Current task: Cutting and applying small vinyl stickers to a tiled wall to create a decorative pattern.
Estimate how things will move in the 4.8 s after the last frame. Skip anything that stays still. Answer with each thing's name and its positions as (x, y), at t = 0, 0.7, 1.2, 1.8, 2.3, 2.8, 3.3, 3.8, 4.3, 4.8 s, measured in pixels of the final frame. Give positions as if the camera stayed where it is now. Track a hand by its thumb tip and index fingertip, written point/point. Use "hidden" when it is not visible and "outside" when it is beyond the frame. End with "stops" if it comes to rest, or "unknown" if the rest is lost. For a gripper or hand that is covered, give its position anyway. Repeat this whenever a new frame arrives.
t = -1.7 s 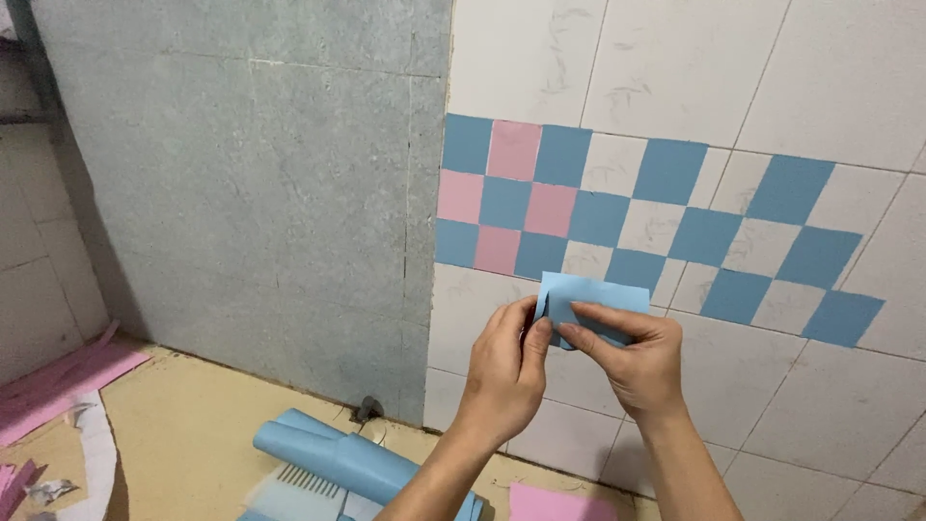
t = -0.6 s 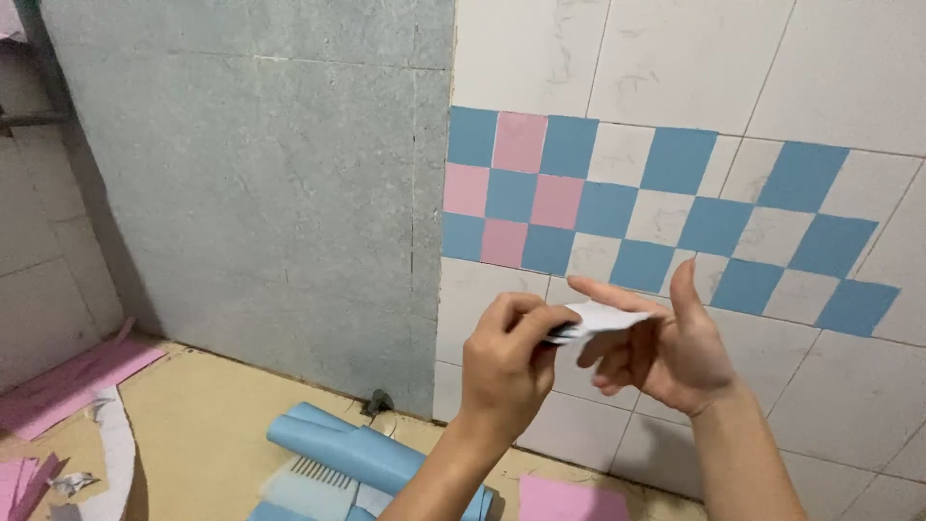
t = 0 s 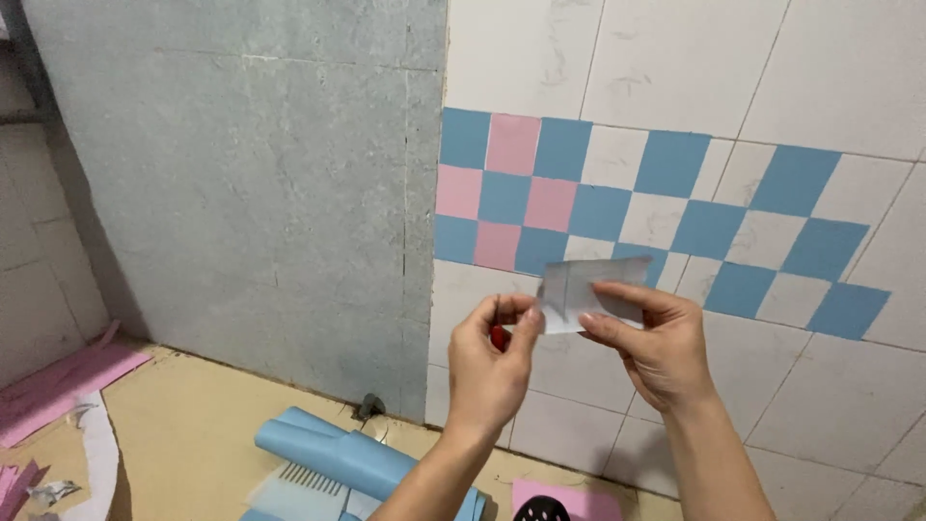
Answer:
red thread snips: (499, 337) (544, 329) (542, 331) (538, 326) (536, 329) (538, 319) stops
small blue vinyl piece with white backing: (593, 291) (621, 284) (615, 288) (607, 290) (603, 296) (600, 293) (601, 299) (596, 304) stops
left hand: (537, 312)/(535, 303) (557, 340)/(556, 311) (558, 340)/(549, 308) (555, 336)/(555, 308) (550, 339)/(558, 311) (549, 332)/(549, 300) (548, 329)/(550, 300) (546, 323)/(551, 299) stops
right hand: (584, 320)/(602, 282) (589, 317)/(603, 286) (579, 321)/(599, 287) (579, 329)/(588, 298) (575, 335)/(582, 305) (573, 336)/(580, 307) (561, 335)/(579, 302) (557, 339)/(574, 307) (564, 349)/(567, 320) (564, 350)/(565, 319)

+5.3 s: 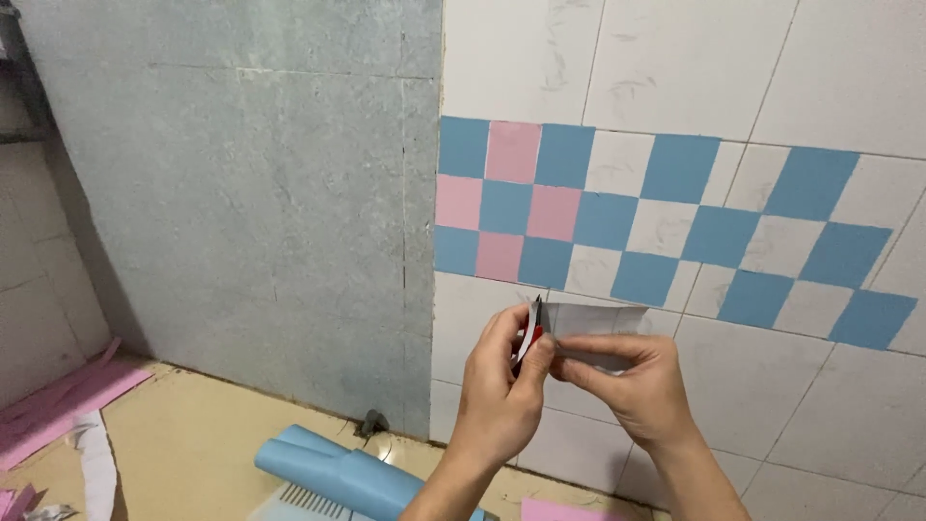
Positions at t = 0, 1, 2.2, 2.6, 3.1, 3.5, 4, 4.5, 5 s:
red thread snips: (534, 334) (515, 346) (475, 354) (542, 355) (566, 329) (557, 324) (556, 326) (525, 360) (523, 376)
small blue vinyl piece with white backing: (590, 327) (594, 341) (569, 329) (615, 346) (606, 362) (600, 359) (600, 365) (601, 358) (611, 345)
left hand: (545, 340)/(548, 313) (549, 334)/(555, 325) (531, 336)/(532, 336) (575, 343)/(580, 318) (573, 339)/(575, 314) (565, 331)/(571, 314) (560, 332)/(572, 324) (565, 345)/(560, 333) (567, 361)/(568, 361)
right hand: (565, 373)/(563, 342) (594, 358)/(587, 317) (619, 339)/(634, 271) (618, 352)/(625, 316) (603, 363)/(610, 332) (597, 361)/(604, 333) (596, 364)/(600, 336) (596, 364)/(601, 333) (616, 344)/(620, 315)

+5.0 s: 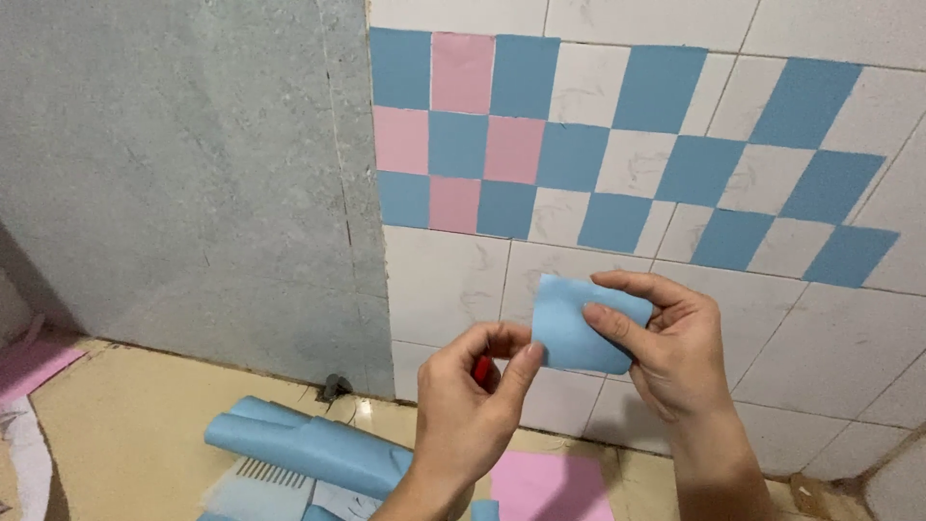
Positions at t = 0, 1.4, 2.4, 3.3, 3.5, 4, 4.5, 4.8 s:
red thread snips: (483, 370) (486, 381) (481, 386) (474, 381) (486, 376) (480, 402) (340, 440) (325, 453)
small blue vinyl piece with white backing: (586, 326) (575, 377) (584, 399) (564, 360) (562, 371) (528, 370) (379, 423) (371, 429)
blue vinyl roll: (318, 447) (318, 447) (318, 447) (318, 447) (318, 447) (318, 447) (341, 449) (353, 433)
left hand: (534, 353)/(536, 348) (545, 369)/(540, 375) (532, 375)/(536, 377) (507, 380)/(526, 364) (499, 382)/(523, 369) (496, 380)/(494, 382) (363, 438)/(354, 441) (351, 446)/(347, 446)
right hand: (592, 322)/(598, 286) (587, 358)/(579, 324) (590, 407)/(579, 389) (623, 349)/(568, 333) (583, 345)/(533, 300) (524, 375)/(528, 353) (434, 507)/(441, 449) (455, 484)/(463, 439)

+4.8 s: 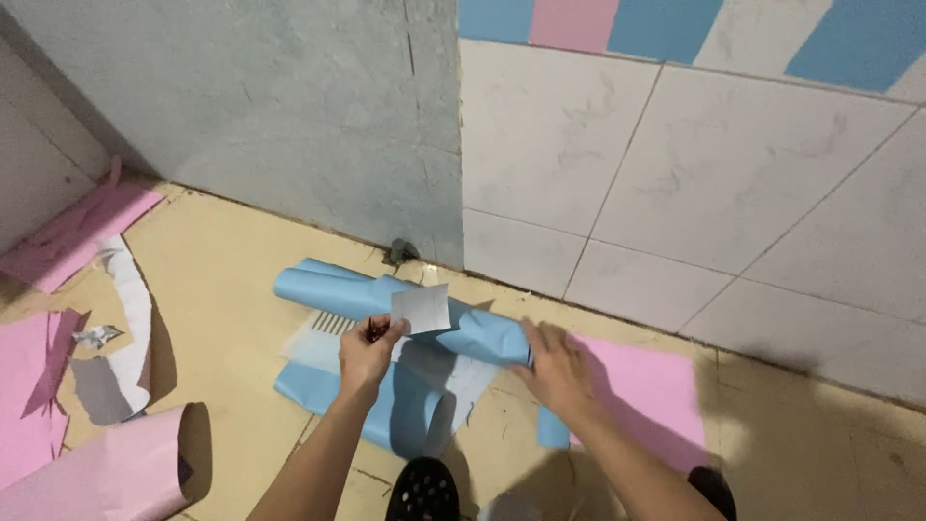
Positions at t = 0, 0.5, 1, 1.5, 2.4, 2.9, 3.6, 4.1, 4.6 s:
red thread snips: (372, 331) (420, 335) (439, 341) (451, 346) (446, 329) (440, 321) (447, 334) (441, 385) (465, 274)
small blue vinyl piece with white backing: (421, 308) (468, 322) (503, 325) (512, 323) (507, 309) (512, 307) (543, 305) (596, 211) (493, 245)
small curled blue vinyl piece: (551, 427) (548, 418) (538, 352) (466, 345) (451, 341) (456, 334) (482, 373) (440, 433) (408, 297)
blue vinyl roll: (401, 314) (372, 312) stops
left hand: (400, 325)/(396, 324) (445, 333)/(444, 334) (467, 344)/(477, 334) (485, 347)/(483, 320) (485, 324)/(466, 305) (483, 318)/(461, 299) (486, 345)/(471, 329) (417, 396)/(417, 395) (452, 301)/(433, 299)
right hand: (515, 371)/(525, 325) (535, 399)/(548, 384) (543, 321)/(537, 327) (506, 335)/(510, 322) (514, 332)/(516, 323) (515, 339)/(518, 322) (532, 312)/(545, 312) (588, 234)/(592, 229) (498, 227)/(511, 201)

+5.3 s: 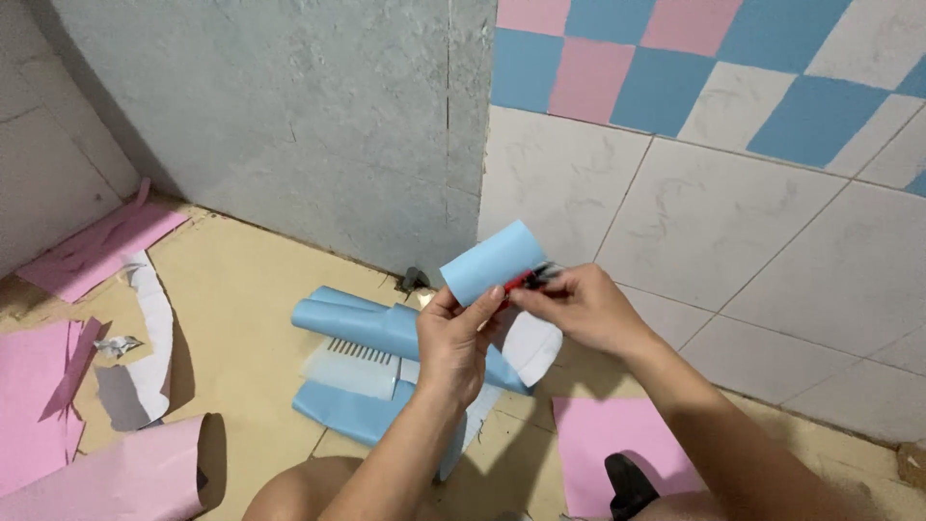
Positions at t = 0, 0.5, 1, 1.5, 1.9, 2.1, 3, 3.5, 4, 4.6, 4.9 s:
red thread snips: (524, 281) (537, 286) (533, 292) (516, 322) (526, 323) (536, 308) (527, 309) (550, 292) (541, 281) (457, 276) (459, 297)
small blue vinyl piece with white backing: (532, 347) (557, 335) (546, 365) (549, 361) (552, 361) (566, 352) (550, 352) (537, 319) (523, 303) (529, 294) (516, 314)
small curled blue vinyl piece: (492, 262) (428, 301) hidden hidden hidden hidden hidden (468, 375) stops
left hand: (501, 290)/(486, 282) (418, 300)/(420, 283) (524, 326)/(522, 305) (493, 294)/(491, 301) (494, 312)/(500, 294) (498, 317)/(508, 300) (504, 316)/(503, 325) (137, 490)/(141, 477) (359, 364)/(357, 328) (465, 284)/(458, 279) (500, 297)/(494, 292)
right hand: (514, 305)/(522, 310) (537, 278)/(550, 303) (520, 310)/(532, 333) (518, 313)/(532, 335) (524, 308)/(518, 316) (536, 293)/(532, 302) (529, 291)/(526, 305) (560, 270)/(543, 291) (556, 269)/(540, 278) (540, 296)/(550, 267) (529, 311)/(534, 294)

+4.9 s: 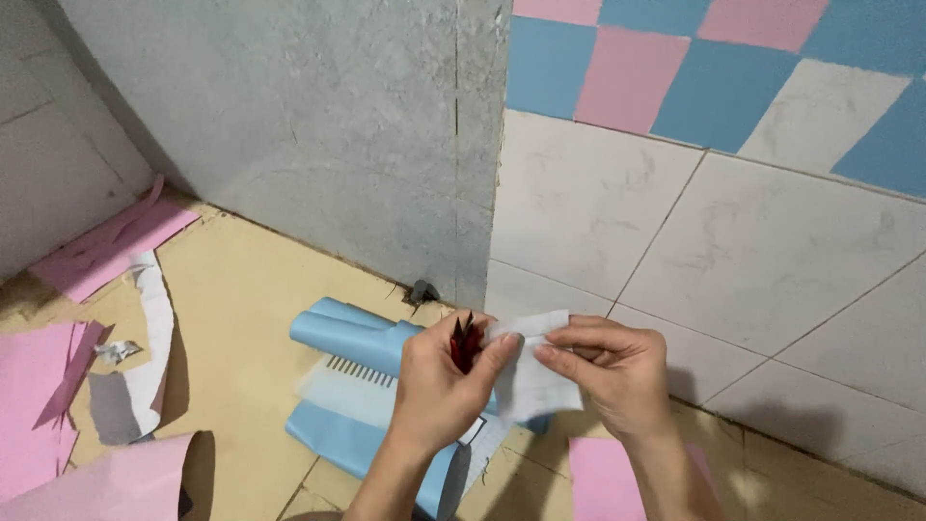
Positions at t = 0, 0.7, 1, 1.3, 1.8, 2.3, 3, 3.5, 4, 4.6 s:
red thread snips: (463, 344) (449, 365) (478, 372) (489, 371) (501, 365) (498, 367) (499, 363) (499, 359) stops
small blue vinyl piece with white backing: (532, 365) (526, 336) (551, 333) (568, 324) (560, 331) (559, 334) (557, 338) (554, 342) (550, 344) (546, 350)
left hand: (514, 347)/(507, 340) (480, 337)/(482, 354) (504, 348)/(511, 362) (501, 386)/(507, 348) (512, 383)/(516, 362) (510, 381)/(515, 373) (507, 379)/(518, 359) (508, 375)/(518, 355) (509, 370)/(513, 348) (505, 369)/(511, 345)
right hand: (549, 358)/(556, 338) (547, 352)/(590, 288) (529, 361)/(537, 331) (540, 358)/(554, 319) (535, 362)/(547, 325) (533, 367)/(544, 328) (529, 373)/(538, 334) (527, 377)/(535, 339) (524, 379)/(530, 343) (519, 385)/(525, 346)

